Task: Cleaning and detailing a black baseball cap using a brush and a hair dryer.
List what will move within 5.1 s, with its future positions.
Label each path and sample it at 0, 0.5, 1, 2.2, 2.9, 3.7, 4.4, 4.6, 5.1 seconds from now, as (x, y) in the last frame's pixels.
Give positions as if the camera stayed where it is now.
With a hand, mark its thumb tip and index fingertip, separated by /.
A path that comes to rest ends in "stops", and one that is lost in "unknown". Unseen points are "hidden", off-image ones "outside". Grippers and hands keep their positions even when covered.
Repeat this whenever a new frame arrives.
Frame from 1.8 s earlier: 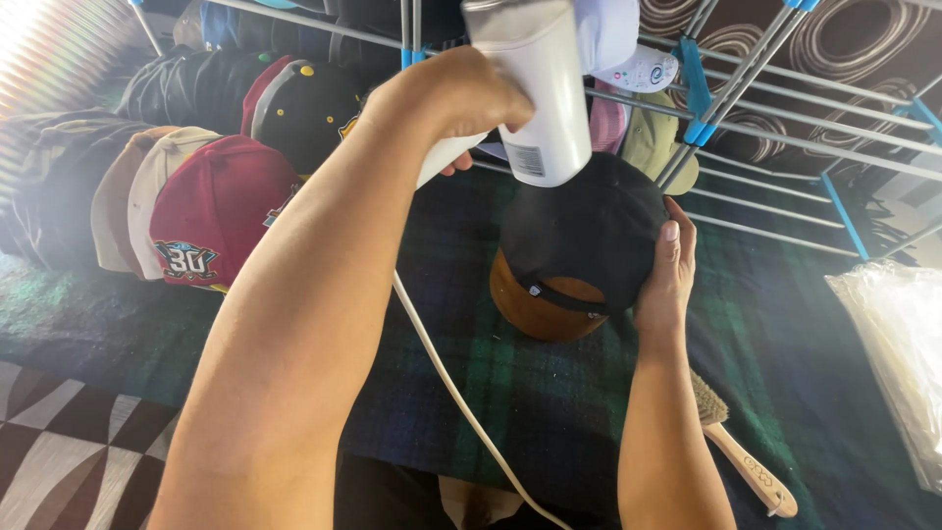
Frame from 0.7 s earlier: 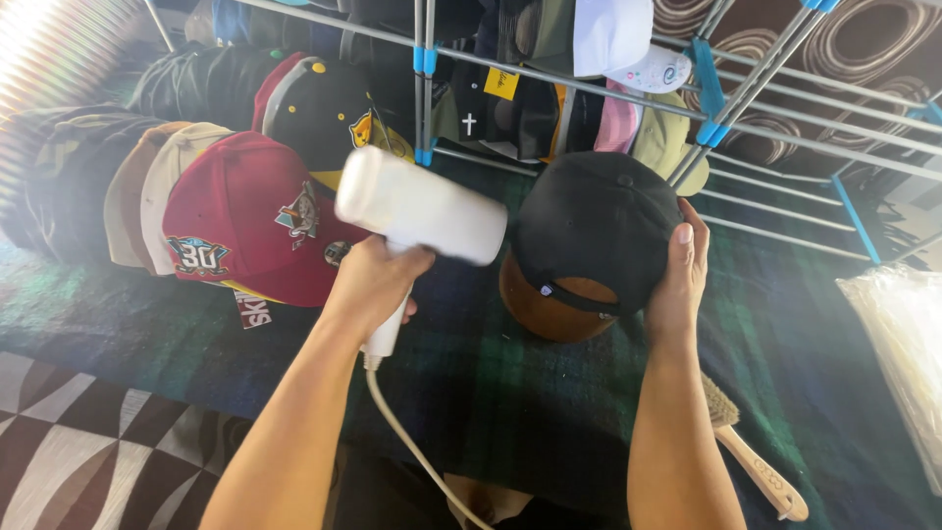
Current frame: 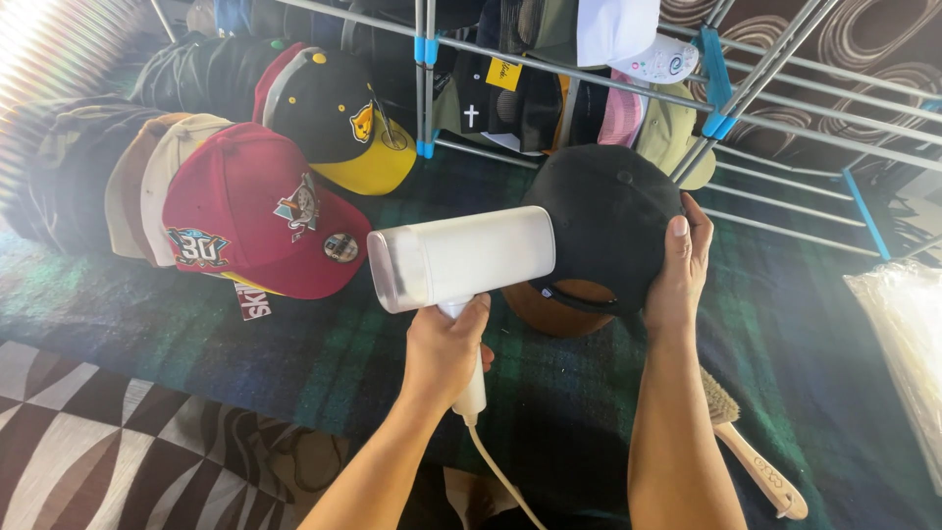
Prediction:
white handheld steamer (hair dryer): (461, 261) (459, 285) (439, 259) (459, 99) (558, 88) (422, 214) (446, 274) (429, 271) (641, 198)
left hand: (488, 294)/(479, 310) (480, 318)/(479, 343) (463, 293)/(453, 311) (461, 164)/(432, 168) (526, 115)/(506, 93) (441, 255)/(427, 274) (464, 304)/(454, 323) (453, 308)/(438, 322) (651, 292)/(608, 254)
right hand: (672, 216)/(677, 190) (673, 217)/(677, 191) (673, 220)/(678, 190) (676, 222)/(680, 190) (683, 222)/(682, 198) (671, 225)/(675, 185) (678, 215)/(681, 179) (677, 219)/(689, 188) (625, 318)/(630, 261)

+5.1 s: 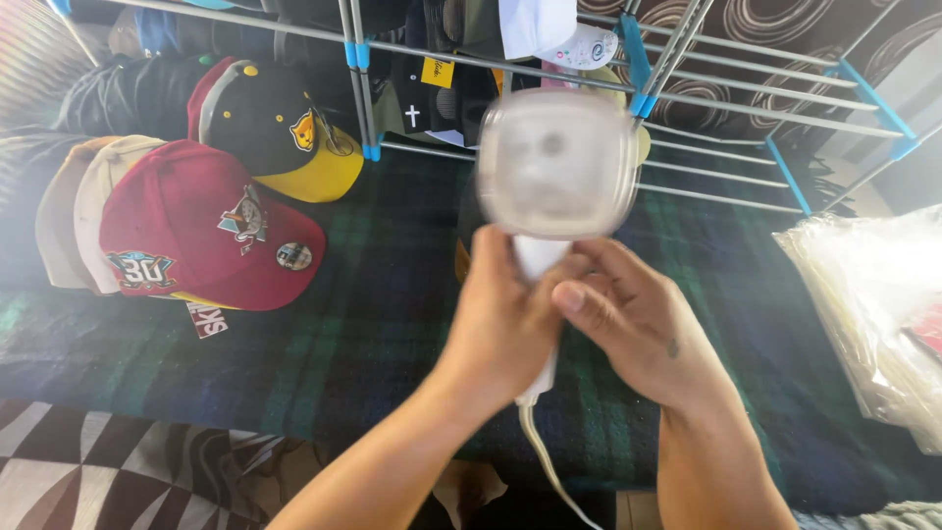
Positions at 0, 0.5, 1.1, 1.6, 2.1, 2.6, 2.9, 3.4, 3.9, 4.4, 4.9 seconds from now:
white handheld steamer (hair dryer): (556, 174) (637, 137) (595, 147) (550, 290) (668, 198) (703, 129) (704, 212) (715, 178) (667, 117) (677, 119) (705, 132)
left hand: (572, 257)/(536, 229) (466, 240)/(454, 219) (508, 273)/(455, 215) (506, 273)/(456, 220) (507, 268)/(458, 217) (507, 269)/(461, 219) (514, 271)/(463, 215) (508, 270)/(457, 220) stops
right hand: (553, 284)/(558, 234) (644, 196)/(632, 191) (595, 217)/(638, 169) (594, 342)/(622, 277) (649, 283)/(684, 236) (707, 166)/(715, 182) (709, 234)/(691, 259) (715, 236)/(723, 231) (671, 160)/(685, 162) (679, 162)/(697, 155) (717, 162)/(709, 188)

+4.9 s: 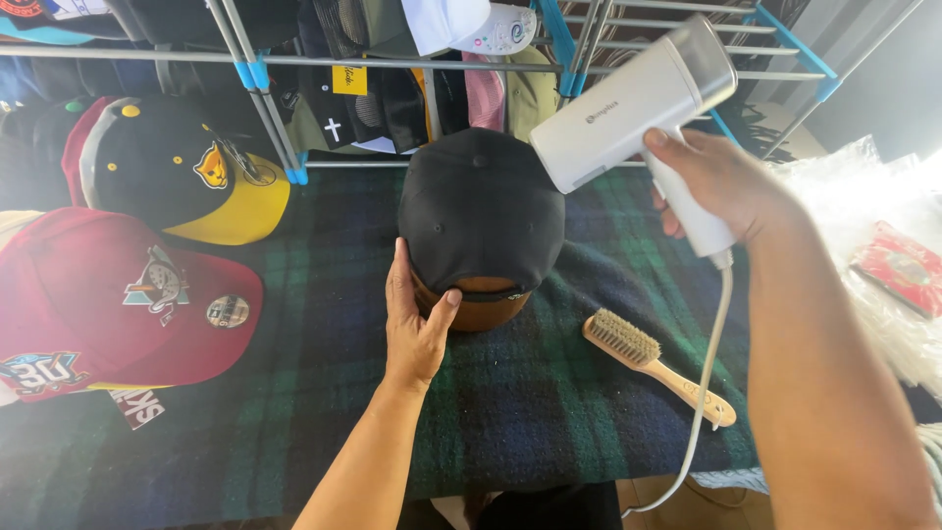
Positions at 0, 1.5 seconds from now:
white handheld steamer (hair dryer): (633, 107) (613, 329)
right hand: (649, 138)/(646, 164) (592, 363)/(590, 352)

